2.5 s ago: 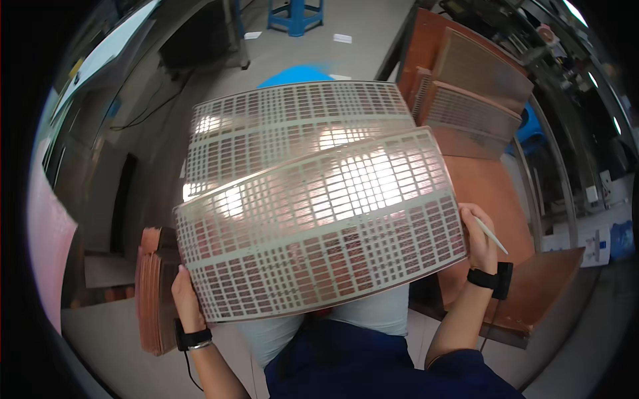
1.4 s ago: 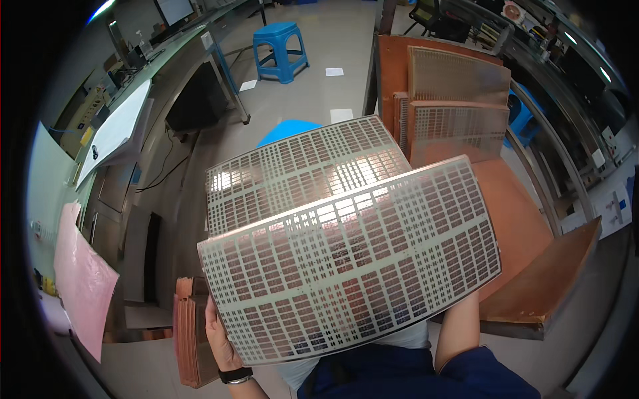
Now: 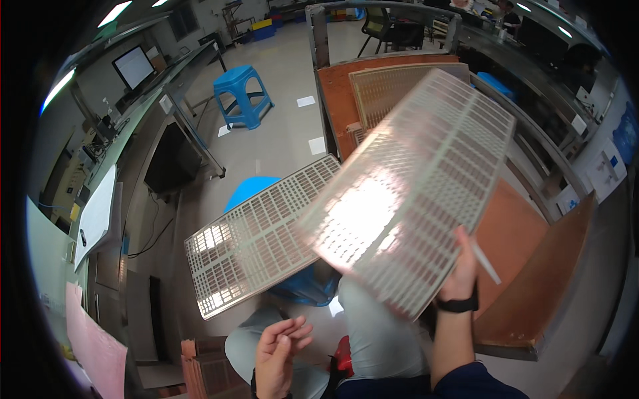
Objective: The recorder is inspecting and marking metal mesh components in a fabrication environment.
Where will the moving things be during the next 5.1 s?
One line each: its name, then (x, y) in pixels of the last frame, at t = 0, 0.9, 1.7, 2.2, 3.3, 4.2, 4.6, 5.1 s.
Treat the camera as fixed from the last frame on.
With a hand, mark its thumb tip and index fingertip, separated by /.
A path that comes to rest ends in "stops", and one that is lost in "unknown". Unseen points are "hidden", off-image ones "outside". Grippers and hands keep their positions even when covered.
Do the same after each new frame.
copper grid panel: (419, 190) (416, 148) stops
copper grid panel: (268, 234) (278, 233) (297, 280) (308, 277) (317, 282) (311, 289) (300, 295) (293, 303)
white marking pen: (485, 262) (377, 233) (436, 213) (453, 214) hidden (444, 224) (446, 230) (451, 251)
left hand: (289, 336)/(286, 316) (200, 306)/(202, 301) (215, 345)/(234, 339) (220, 343)/(243, 337) (231, 351)/(246, 356) (238, 353)/(249, 360) (225, 352)/(239, 360) (214, 352)/(231, 351)
right hand: (458, 230)/(448, 219) (374, 213)/(368, 196) (419, 207)/(418, 198) (436, 208)/(438, 195) (439, 198)/(438, 201) (428, 211)/(429, 209) (427, 212)/(424, 208) (423, 233)/(419, 233)

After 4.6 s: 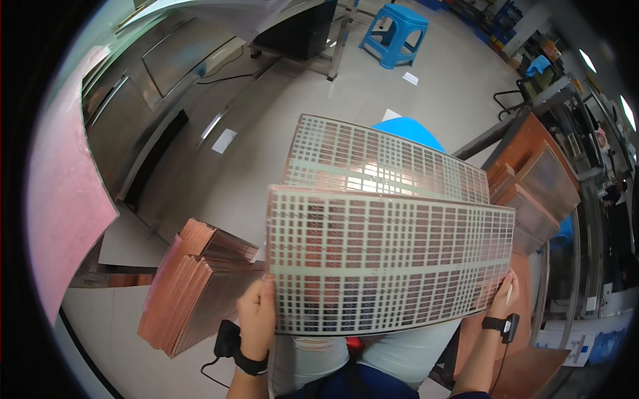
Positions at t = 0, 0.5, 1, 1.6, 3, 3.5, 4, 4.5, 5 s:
copper grid panel: (394, 267) (390, 272) (407, 277) (419, 272) (400, 279) (391, 274) stops
white marking pen: (509, 294) (509, 312) (515, 318) (514, 319) hidden (494, 334) stops
left hand: (268, 280)/(274, 297) (248, 271)/(265, 277) (239, 264)/(249, 276) (220, 260)/(225, 257) (269, 281)/(280, 267) (272, 284)/(282, 266) (253, 284)/(282, 272) (258, 291)/(282, 277) (261, 292)/(282, 276)
right hand: (511, 273)/(506, 268) (505, 287)/(498, 283) (510, 292)/(502, 287) (510, 292)/(503, 284) (487, 280)/(481, 271) (499, 310)/(489, 298) (493, 305)/(488, 295) stops

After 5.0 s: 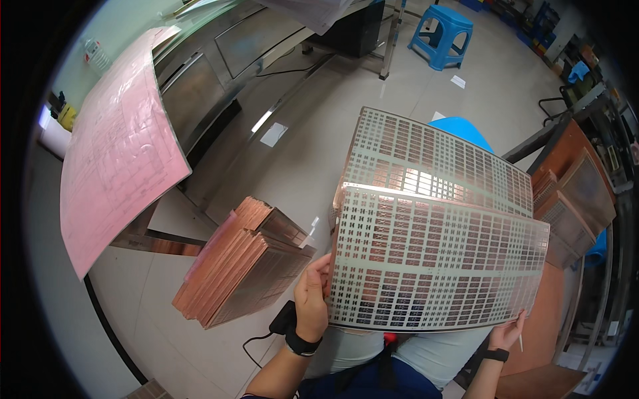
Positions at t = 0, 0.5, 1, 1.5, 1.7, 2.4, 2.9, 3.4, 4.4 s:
copper grid panel: (441, 266) (442, 270) (442, 269) (451, 269) (453, 269) (467, 261) (500, 267) (509, 266) (546, 285)
white marking pen: (520, 339) (536, 332) (529, 342) (537, 344) (539, 344) (535, 339) (534, 344) (531, 346) (545, 315)
left hand: (311, 269)/(333, 256) (312, 273)/(331, 260) (312, 265)/(329, 257) (311, 263)/(322, 254) (306, 264)/(318, 257) (297, 266)/(303, 261) (297, 259)/(301, 256) (308, 267)/(308, 254) (379, 257)/(382, 252)
right hand: (525, 310)/(523, 306) (538, 312)/(530, 302) (533, 311)/(531, 304) (542, 311)/(541, 301) (543, 312)/(543, 303) (534, 315)/(537, 302) (537, 321)/(542, 300) (536, 323)/(539, 296) (546, 297)/(549, 294)

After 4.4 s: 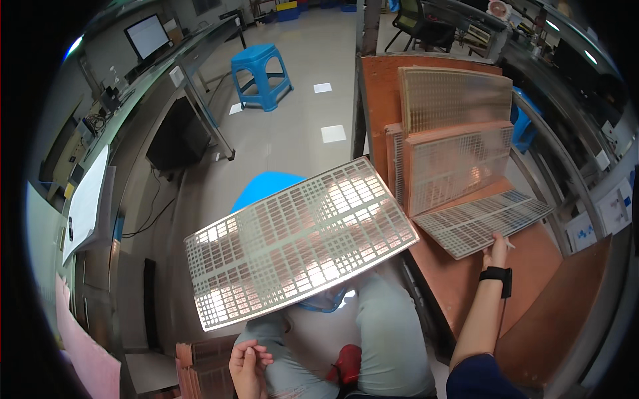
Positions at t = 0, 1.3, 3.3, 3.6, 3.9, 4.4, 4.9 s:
copper grid panel: (484, 221) (451, 166) stops
copper grid panel: (300, 242) (299, 290) (312, 308) (311, 311) (307, 315) (311, 315) (323, 312)
white marking pen: (509, 244) (459, 226) (465, 250) (469, 248) (481, 253) (496, 268) (488, 273)
left hand: (248, 348)/(252, 342) (230, 377)/(234, 367) (217, 376)/(220, 366) (216, 376)/(219, 367) (214, 370)/(218, 362) (211, 366)/(215, 357) (209, 359)/(218, 358)
right hand: (495, 230)/(498, 222) (442, 217)/(436, 206) (455, 228)/(454, 217) (456, 230)/(456, 219) (461, 234)/(457, 221) (471, 244)/(465, 230) (462, 254)/(453, 239)

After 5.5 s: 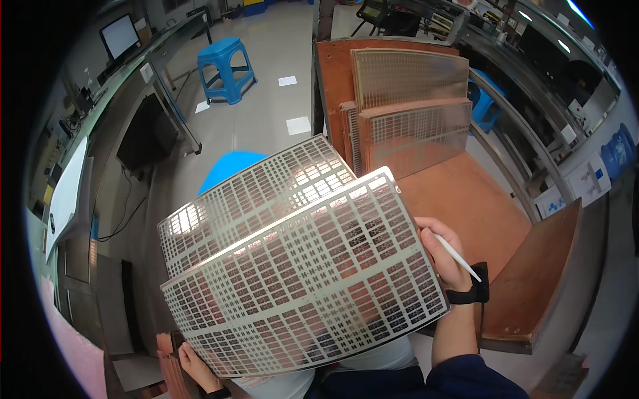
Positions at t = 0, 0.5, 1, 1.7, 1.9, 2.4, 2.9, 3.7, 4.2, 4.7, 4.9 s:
copper grid panel: (310, 286) (271, 268) (280, 289) (308, 285) (313, 289) (308, 290) (306, 290) (283, 305) (279, 290) (285, 280) (285, 228)
white marking pen: (457, 257) (493, 238) (501, 239) (474, 235) (474, 241) (473, 254) (474, 270) (463, 283) (459, 292) (452, 302) (392, 327)
left hand: (182, 342)/(194, 347) (133, 350)/(130, 331) (130, 365)/(126, 354) (202, 358)/(203, 340) (206, 357)/(209, 339) (205, 356)/(210, 338) (205, 361)/(210, 341) (197, 364)/(197, 347) (194, 365)/(194, 349) (192, 366)/(192, 351) (193, 361)/(188, 342)
right hand: (426, 231)/(407, 223) (469, 192)/(458, 173) (489, 188)/(480, 167) (430, 218)/(419, 212) (428, 222)/(418, 217) (445, 232)/(435, 226) (460, 243)/(448, 236) (445, 245)/(434, 242) (430, 265)/(420, 242) (427, 273)/(414, 239) (373, 313)/(351, 264)

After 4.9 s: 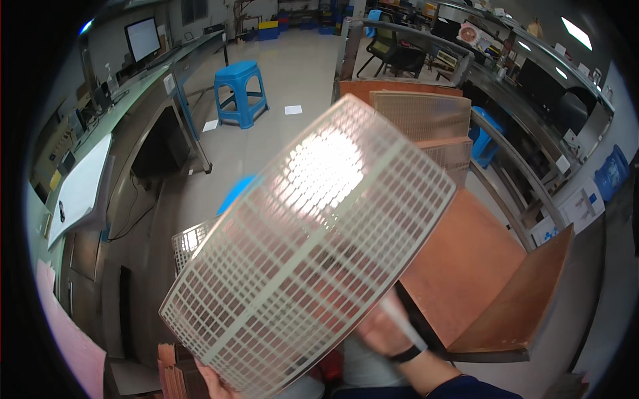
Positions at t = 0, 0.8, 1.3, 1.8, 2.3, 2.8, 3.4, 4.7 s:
copper grid panel: (310, 244) (449, 227) (422, 172) stops
copper grid panel: (190, 244) (190, 244) (281, 244) (268, 247) (289, 280) (300, 312) (303, 308) (302, 303)
white marking pen: (401, 321) (485, 241) (412, 221) (377, 256) (454, 236) (438, 255) stops
left hand: (207, 368)/(201, 350) (219, 346)/(220, 334) (176, 323)/(174, 315) (182, 312)/(188, 319) (200, 363)/(203, 349) (213, 376)/(226, 369) (203, 362)/(216, 351) (205, 358)/(213, 349)
right hand: (387, 307)/(365, 274) (470, 235)/(473, 226) (398, 204)/(398, 194) (376, 235)/(373, 222) (433, 221)/(421, 219) (425, 242)/(426, 256) (423, 240)/(426, 250) (425, 238)/(428, 250)

